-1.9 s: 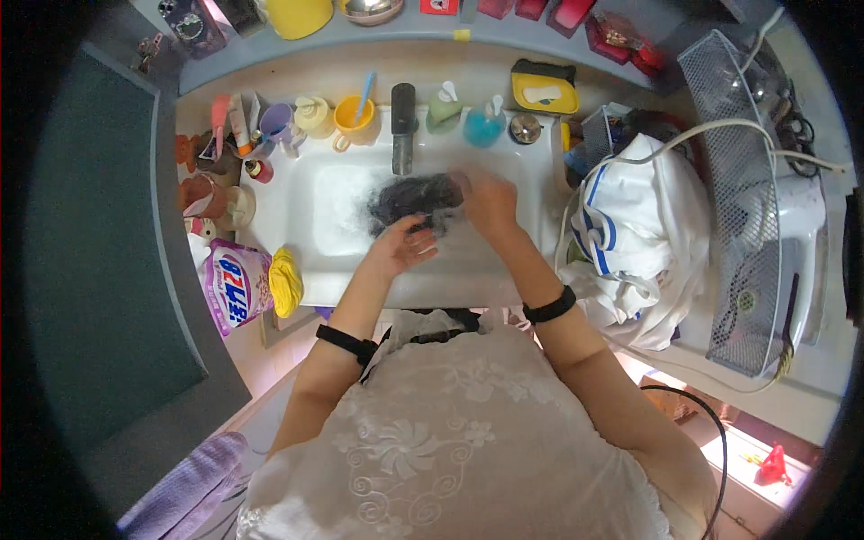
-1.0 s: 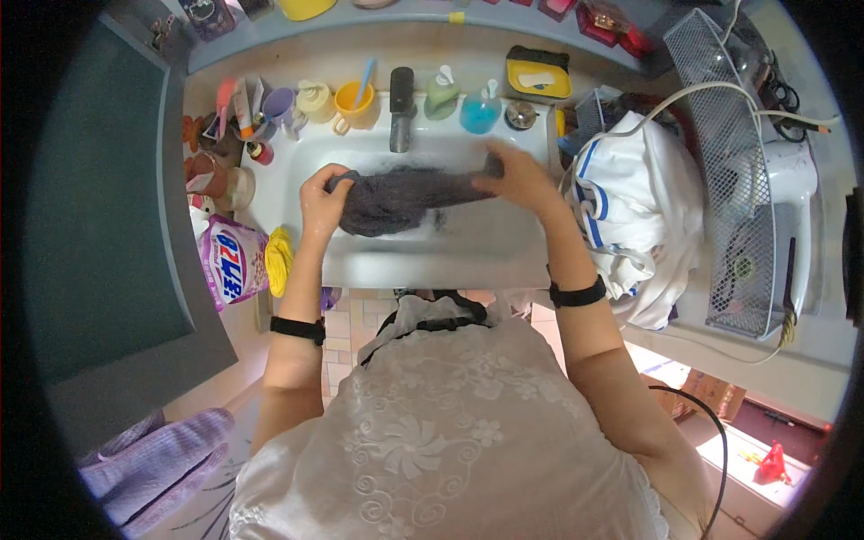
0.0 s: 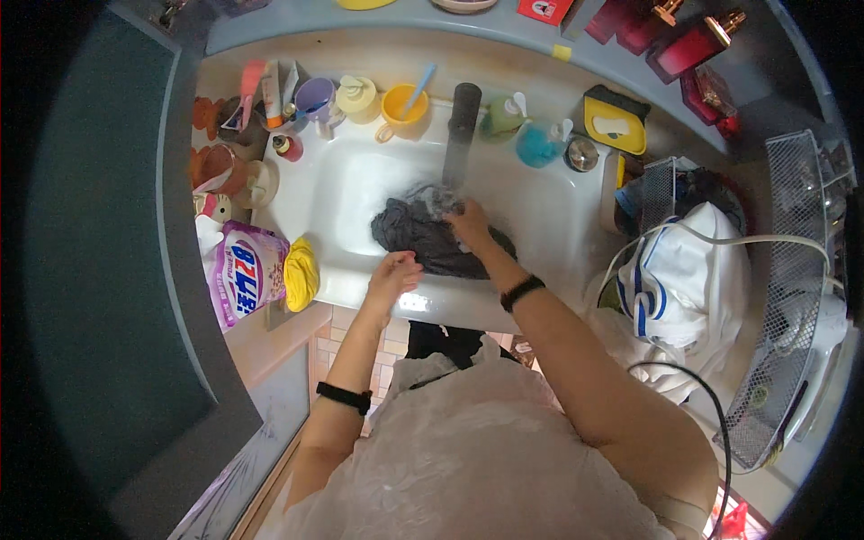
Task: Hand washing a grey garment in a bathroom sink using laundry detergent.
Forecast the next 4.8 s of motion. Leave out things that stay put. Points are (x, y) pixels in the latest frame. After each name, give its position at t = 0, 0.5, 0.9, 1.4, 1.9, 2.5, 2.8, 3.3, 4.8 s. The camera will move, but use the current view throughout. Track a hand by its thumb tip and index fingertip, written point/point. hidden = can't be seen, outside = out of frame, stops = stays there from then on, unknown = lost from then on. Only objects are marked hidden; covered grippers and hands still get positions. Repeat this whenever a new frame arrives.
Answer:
dark grey garment: (432, 236) (478, 236) (462, 231) (439, 221) (437, 221) (430, 217) (441, 218) (434, 217) (442, 218)
left hand: (414, 260)/(417, 255) (451, 218)/(457, 208) (340, 188)/(332, 181) (381, 218)/(369, 206) (481, 208)/(497, 213) (456, 206)/(471, 207) (416, 217)/(422, 214) (466, 209)/(489, 204) (483, 229)/(498, 211)
right hand: (447, 217)/(457, 204) (545, 225)/(545, 190) (586, 218)/(577, 216) (573, 196)/(573, 190) (497, 200)/(500, 206) (455, 208)/(459, 230) (530, 188)/(521, 186) (466, 239)/(471, 208) (480, 221)/(493, 196)

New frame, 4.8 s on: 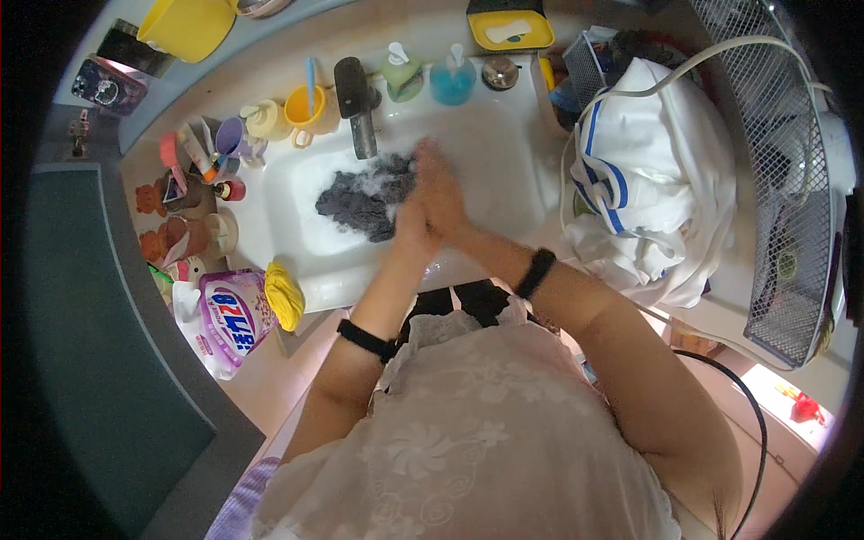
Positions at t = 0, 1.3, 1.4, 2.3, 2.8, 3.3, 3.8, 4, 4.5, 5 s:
left hand: (419, 190)/(427, 166) (360, 186)/(378, 194) (360, 190)/(378, 194) (409, 185)/(422, 179) (397, 188)/(421, 185) (390, 190)/(404, 185) (390, 202)/(394, 202) (396, 195)/(390, 204) (386, 188)/(401, 180) (388, 189)/(401, 186)
right hand: (412, 184)/(414, 155) (444, 159)/(439, 151) (438, 168)/(433, 160) (415, 181)/(421, 181) (393, 196)/(402, 195) (398, 188)/(409, 192) (397, 192)/(408, 191) (422, 191)/(433, 188) (393, 235)/(401, 224) (389, 208)/(398, 210)

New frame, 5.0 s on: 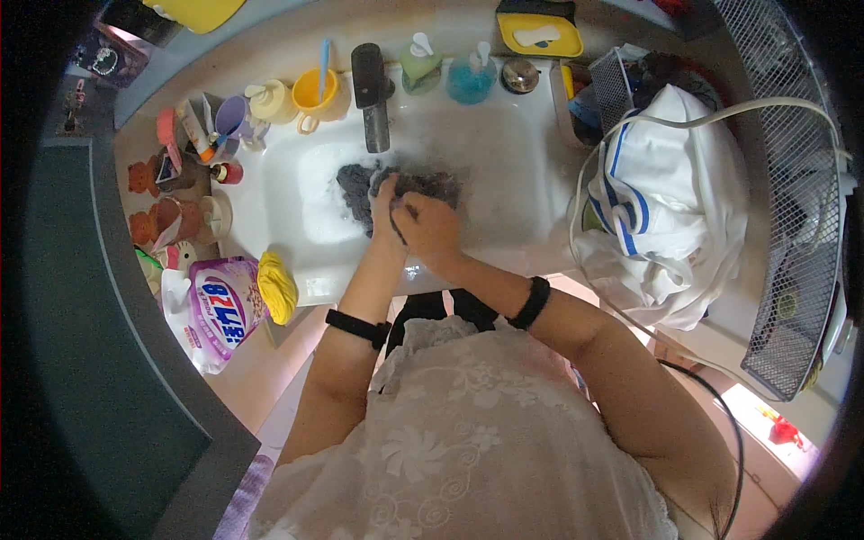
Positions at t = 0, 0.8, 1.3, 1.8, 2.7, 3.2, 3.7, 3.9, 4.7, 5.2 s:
left hand: (403, 180)/(417, 178) (401, 179)/(419, 171) (418, 190)/(423, 182) (419, 174)/(435, 178) (370, 198)/(373, 207) (404, 186)/(421, 184) (402, 185)/(422, 180) (403, 184)/(418, 176) (349, 220)/(359, 222) (339, 243)/(347, 238)
right hand: (404, 199)/(412, 202) (412, 180)/(420, 188) (416, 189)/(416, 190) (416, 163)/(426, 176) (460, 138)/(460, 137) (409, 183)/(417, 191) (413, 177)/(416, 182) (408, 165)/(415, 165) (433, 160)/(439, 131) (433, 163)/(430, 150)

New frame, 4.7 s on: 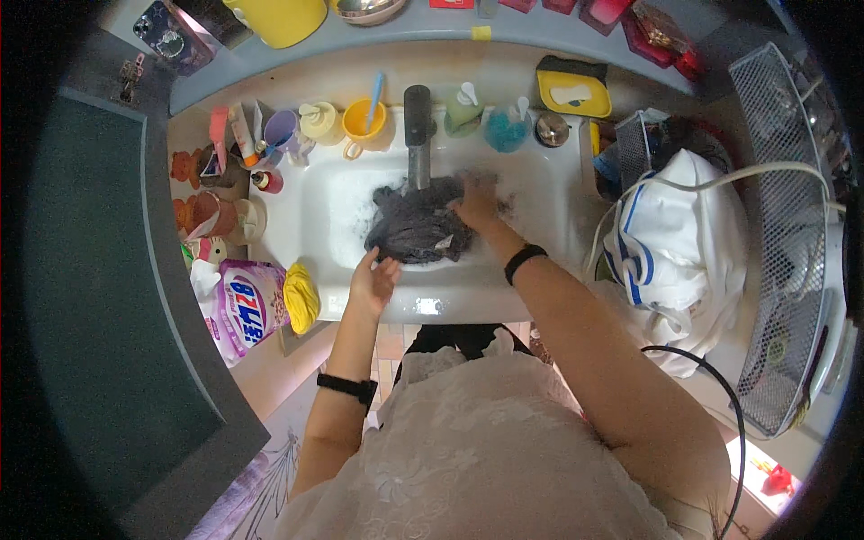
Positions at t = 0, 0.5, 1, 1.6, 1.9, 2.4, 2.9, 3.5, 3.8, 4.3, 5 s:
left hand: (377, 248)/(386, 251) (366, 268)/(374, 264) (400, 212)/(423, 212) (440, 218)/(451, 223) (423, 206)/(437, 209) (417, 213)/(430, 218) (409, 205)/(431, 202) (426, 218)/(446, 222) (430, 213)/(449, 213) (402, 213)/(433, 213) (443, 220)/(450, 216)
right hand: (461, 201)/(469, 174) (460, 204)/(458, 191) (402, 242)/(411, 233) (447, 197)/(457, 203) (431, 234)/(445, 224) (440, 204)/(447, 210) (418, 216)/(423, 208) (449, 203)/(457, 212) (444, 203)/(451, 210) (422, 236)/(431, 233) (442, 212)/(450, 212)

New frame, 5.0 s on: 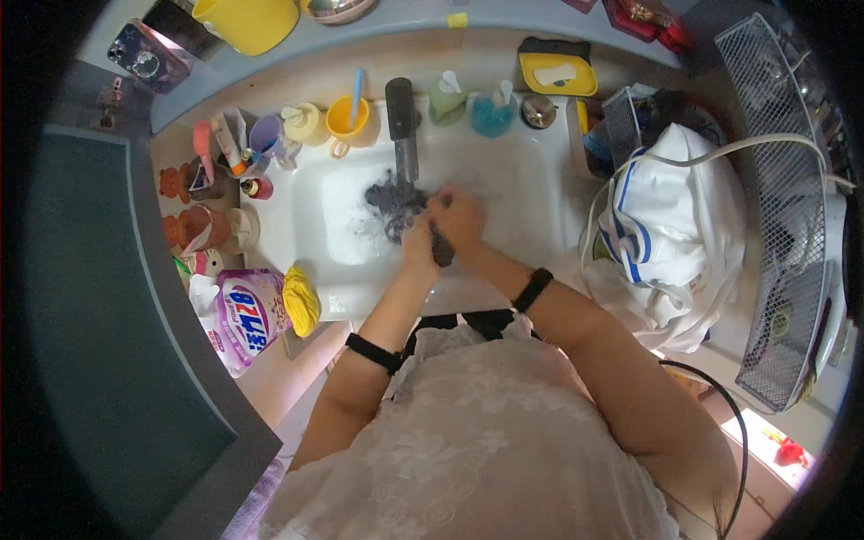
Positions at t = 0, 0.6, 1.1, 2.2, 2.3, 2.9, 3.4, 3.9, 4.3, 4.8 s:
dark grey garment: (416, 216) (420, 215) (432, 208) (445, 220) (441, 212) (444, 219) (456, 210) (454, 221) stops
left hand: (437, 210)/(444, 205) (473, 234)/(460, 216) (430, 207)/(446, 205) (425, 205)/(446, 201) (431, 207)/(450, 203) (433, 190)/(439, 191) (430, 201)/(454, 198) (443, 210)/(453, 206) (440, 206)/(441, 200) (433, 211)/(453, 210)
right hand: (435, 203)/(443, 202) (449, 204)/(455, 201) (431, 206)/(441, 207) (421, 255)/(427, 241) (424, 237)/(433, 229) (449, 196)/(454, 199) (432, 238)/(443, 238) (432, 218)/(437, 221) (442, 192)/(432, 201) (434, 212)/(447, 212)

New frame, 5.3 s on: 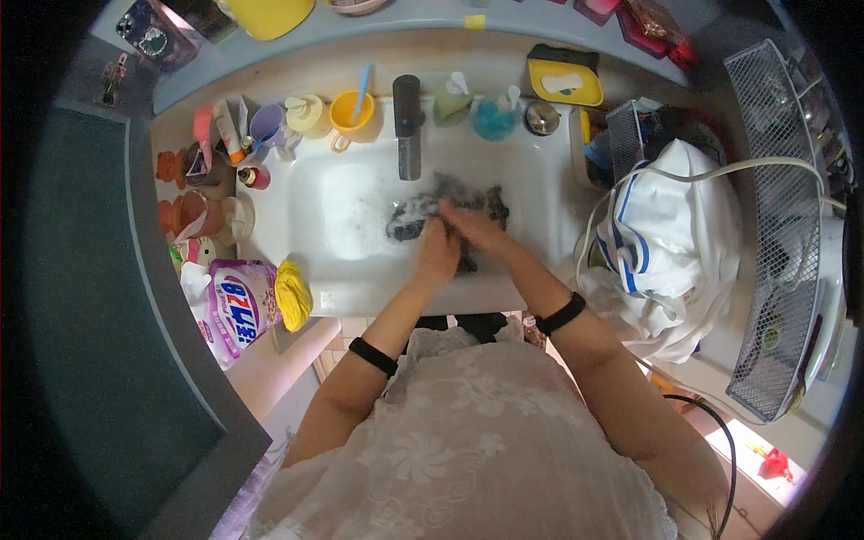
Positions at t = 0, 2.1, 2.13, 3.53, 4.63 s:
left hand: (463, 234)/(450, 216) (432, 213)/(449, 209) (435, 213)/(451, 209) (441, 206)/(459, 207) (432, 210)/(452, 207)

